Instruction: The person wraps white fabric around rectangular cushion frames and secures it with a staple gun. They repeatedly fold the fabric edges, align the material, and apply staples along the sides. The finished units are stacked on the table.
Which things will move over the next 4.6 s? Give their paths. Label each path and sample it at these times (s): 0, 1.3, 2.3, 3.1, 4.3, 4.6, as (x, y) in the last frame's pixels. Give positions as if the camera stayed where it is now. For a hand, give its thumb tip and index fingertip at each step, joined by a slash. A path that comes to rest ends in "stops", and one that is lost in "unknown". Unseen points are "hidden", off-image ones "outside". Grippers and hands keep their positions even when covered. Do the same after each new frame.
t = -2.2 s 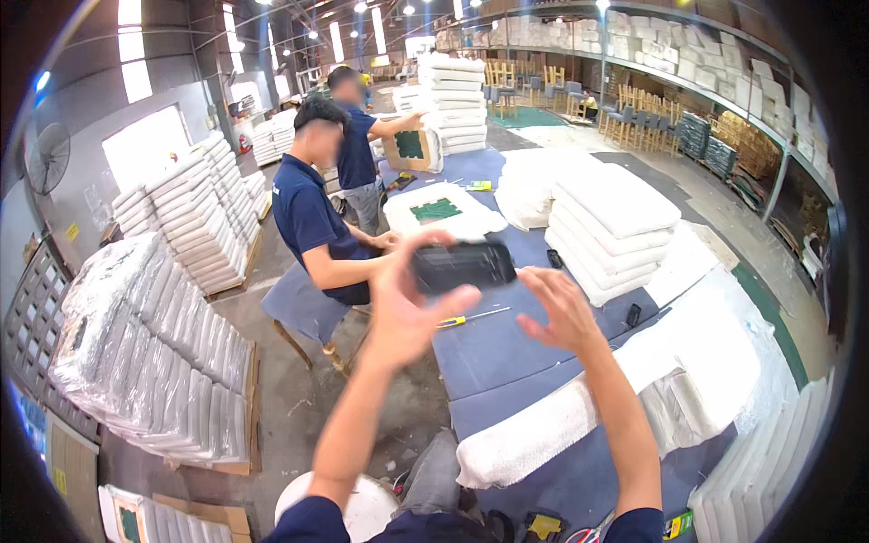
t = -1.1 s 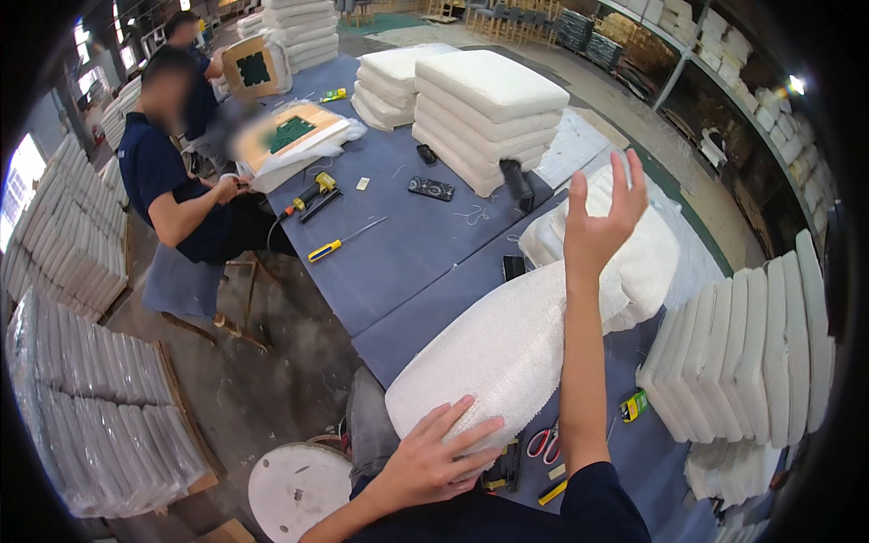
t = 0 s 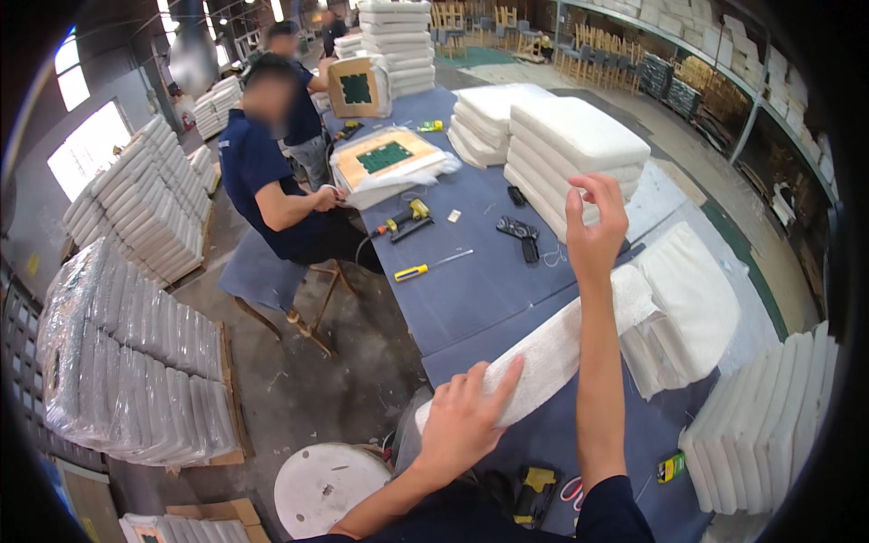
white fabric-covered cushion with wooden frame: (540, 356) (507, 387) (505, 402) (503, 346) (524, 341) (534, 329)
left hand: (498, 424)/(519, 361) (408, 454)/(379, 376) (387, 412)/(385, 387) (474, 365)/(508, 327) (620, 300)/(619, 289) (612, 299)/(604, 289)
right hand: (578, 195)/(577, 183) (616, 346)/(640, 338) (648, 367)/(638, 354) (520, 358)/(511, 346) (612, 339)/(591, 363) (598, 337)/(580, 340)

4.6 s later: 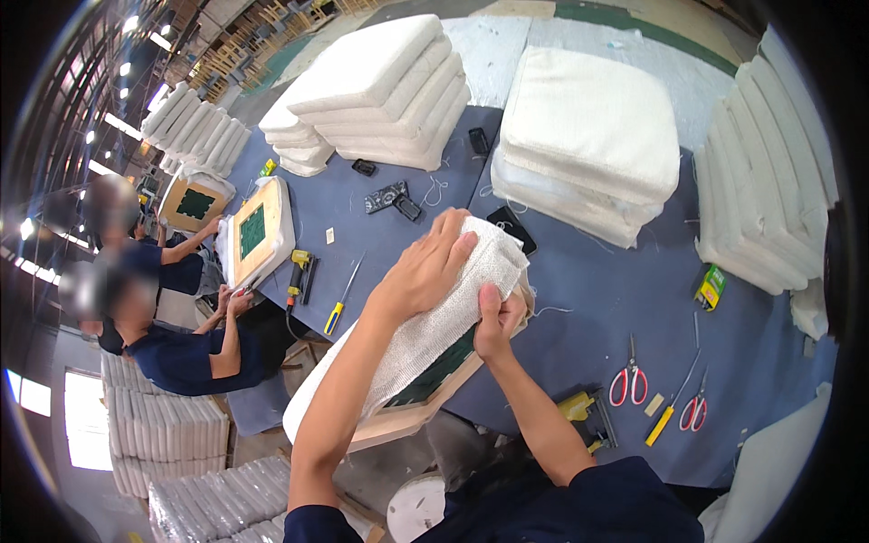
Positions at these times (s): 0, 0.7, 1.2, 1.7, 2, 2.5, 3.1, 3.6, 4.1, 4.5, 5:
white fabric-covered cushion with wooden frame: (414, 333) (414, 347) (403, 344) (401, 342) (400, 348) (400, 354) (413, 389) (463, 423) (452, 415) (420, 367) (421, 376)
yellow pneumatic staple gun: (584, 413) (584, 413) (582, 409) (583, 389) (540, 317) (523, 310) (581, 378) (566, 411) stops
left hand: (469, 235)/(463, 218) (487, 277)/(473, 222) (470, 255)/(453, 209) (473, 249)/(456, 202) (473, 251)/(463, 206) (471, 264)/(468, 212) (452, 367)/(455, 315) (512, 426)/(523, 385) (402, 503)/(363, 460) (373, 466)/(328, 442) (416, 295)/(410, 254)
right hand: (489, 284)/(474, 300) (498, 263)/(489, 285) (576, 411)/(593, 389) (572, 395)/(577, 382) (532, 313)/(541, 303) (515, 301)/(524, 283) (577, 383)/(584, 368) (547, 348)/(570, 292) (561, 276)/(556, 268) (520, 236)/(529, 218) (482, 287)/(463, 302)

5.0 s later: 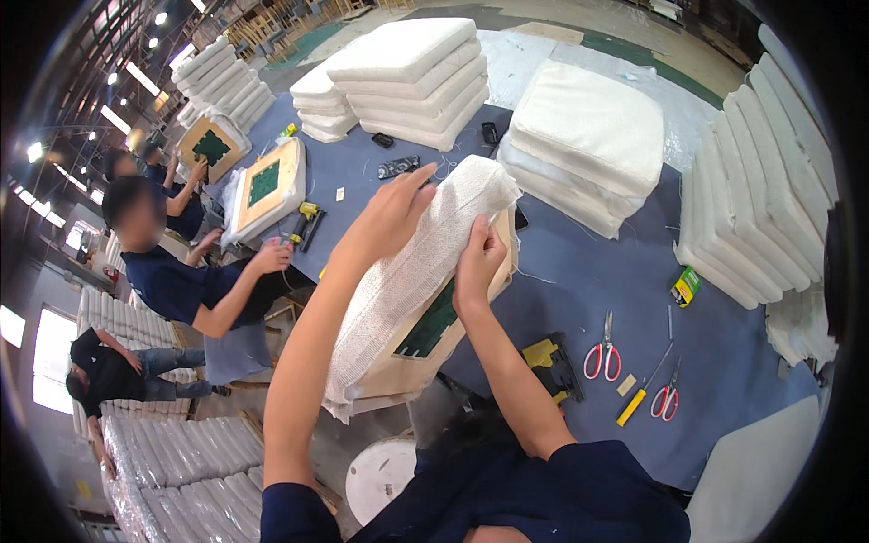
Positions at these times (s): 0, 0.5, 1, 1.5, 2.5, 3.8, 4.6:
white fabric-covered cushion with wooden frame: (421, 285) (412, 261) (399, 275) (396, 286) (410, 278) stops
yellow pneumatic staple gun: (549, 362) (549, 362) (544, 359) (534, 309) (497, 237) (483, 243) (467, 287)
left hand: (434, 199)/(433, 173) (434, 185)/(419, 165) (443, 196)/(430, 160) (444, 194)/(433, 157) (444, 210)/(439, 161) (426, 234)/(441, 174) (417, 224)/(406, 193)
right hand: (484, 216)/(465, 230) (435, 211)/(432, 224) (539, 377)/(559, 354) (527, 319)/(532, 311) (481, 255)/(486, 243) (461, 264)/(472, 244) (450, 305)/(457, 292)

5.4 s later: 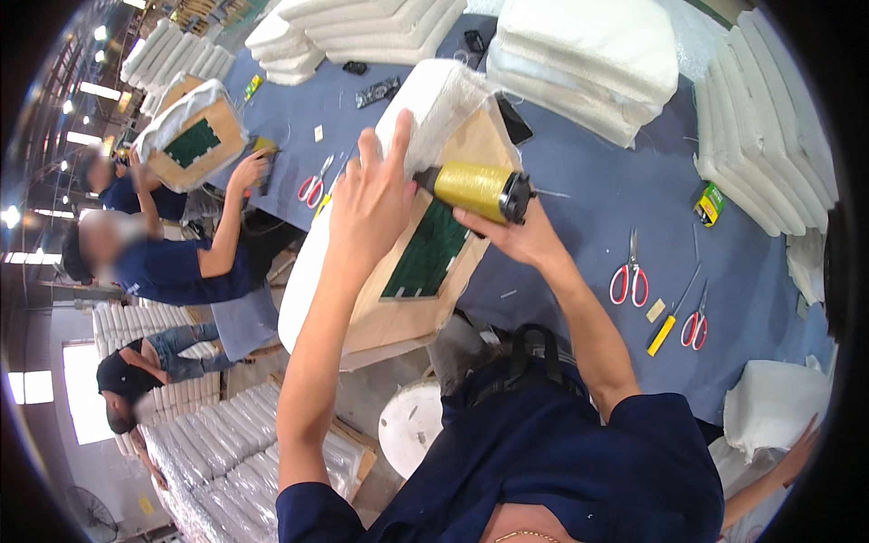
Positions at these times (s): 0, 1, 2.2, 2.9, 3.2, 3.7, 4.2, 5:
white fabric-covered cushion with wooden frame: (407, 224) (391, 220) (404, 228) (403, 224) (404, 228) (407, 231) (387, 244) (383, 251)
yellow pneumatic staple gun: (475, 191) (462, 235) (469, 271) (461, 269) (453, 276) (532, 270) (456, 315) (440, 276)
left hand: (403, 189)/(404, 114) (392, 198)/(370, 146) (366, 201)/(364, 172) (384, 256)/(376, 185) (389, 268)/(380, 186) (410, 162)/(400, 95) (333, 222)/(342, 198) (370, 284)/(332, 227)
right hand: (455, 220)/(465, 195) (442, 260)/(450, 231) (443, 285)/(451, 270) (435, 287)/(439, 268) (438, 300)/(442, 281) (502, 294)/(509, 268) (444, 338)/(443, 322) (426, 305)/(428, 280)

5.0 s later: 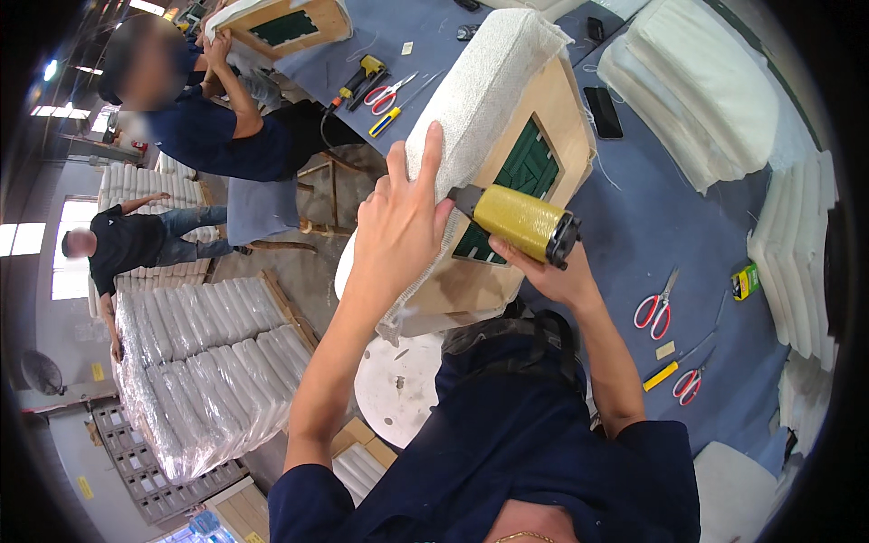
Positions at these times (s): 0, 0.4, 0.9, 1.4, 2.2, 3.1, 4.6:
white fabric-covered cushion with wooden frame: (475, 174) (493, 165) (489, 179) (474, 178) (554, 172) (489, 171) (479, 175)
yellow pneumatic staple gun: (519, 224) (521, 246) (516, 311) (536, 263) (561, 261) (566, 338) (490, 292)
left hand: (443, 203)/(433, 126) (444, 224)/(447, 132) (422, 178)/(428, 162) (437, 237)/(417, 169) (472, 233)/(459, 127) (423, 157)/(431, 120) (416, 272)/(406, 185)
right hand: (494, 247)/(503, 224) (493, 262)/(496, 245) (493, 316)/(494, 298) (503, 281)/(507, 262) (521, 275)/(541, 267) (533, 335)/(544, 313) (481, 309)/(481, 291)

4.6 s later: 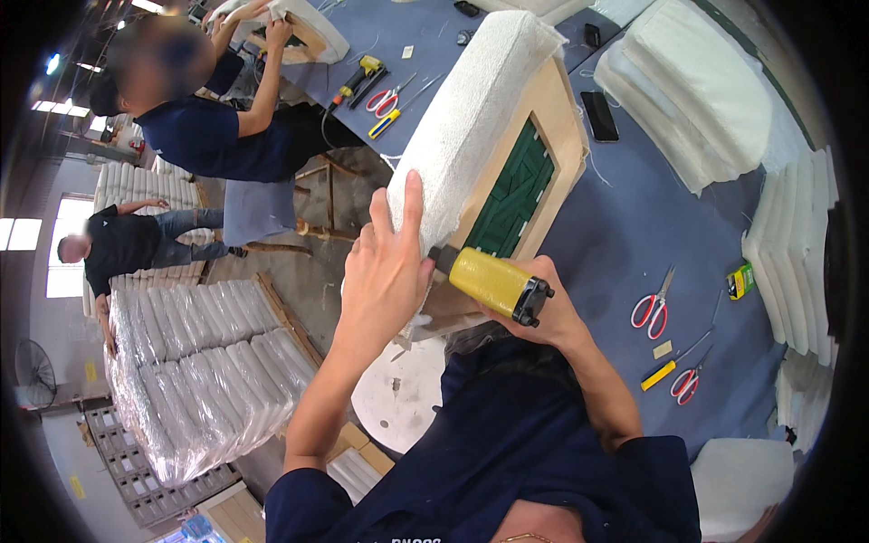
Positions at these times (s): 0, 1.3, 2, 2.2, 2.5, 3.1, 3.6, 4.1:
white fabric-covered cushion with wooden frame: (482, 170) (475, 183) (506, 188) (539, 209) (558, 213) (552, 204) (552, 217) (524, 221)
yellow pneumatic staple gun: (494, 282) (494, 307) (596, 298) (608, 310) (594, 331) stops
left hand: (418, 265)/(411, 176) (413, 285)/(401, 206) (477, 341)/(449, 280) (513, 363)/(504, 327) (530, 372)/(531, 339) (535, 365)/(538, 326) (503, 314)/(489, 282) (469, 319)/(444, 244)
right hand: (483, 304)/(482, 285) (471, 326)/(471, 307) (579, 321)/(592, 299) (599, 331)/(616, 299) (594, 292)/(616, 261) (620, 184)/(575, 152) (654, 197)/(640, 151) (602, 273)/(619, 244)

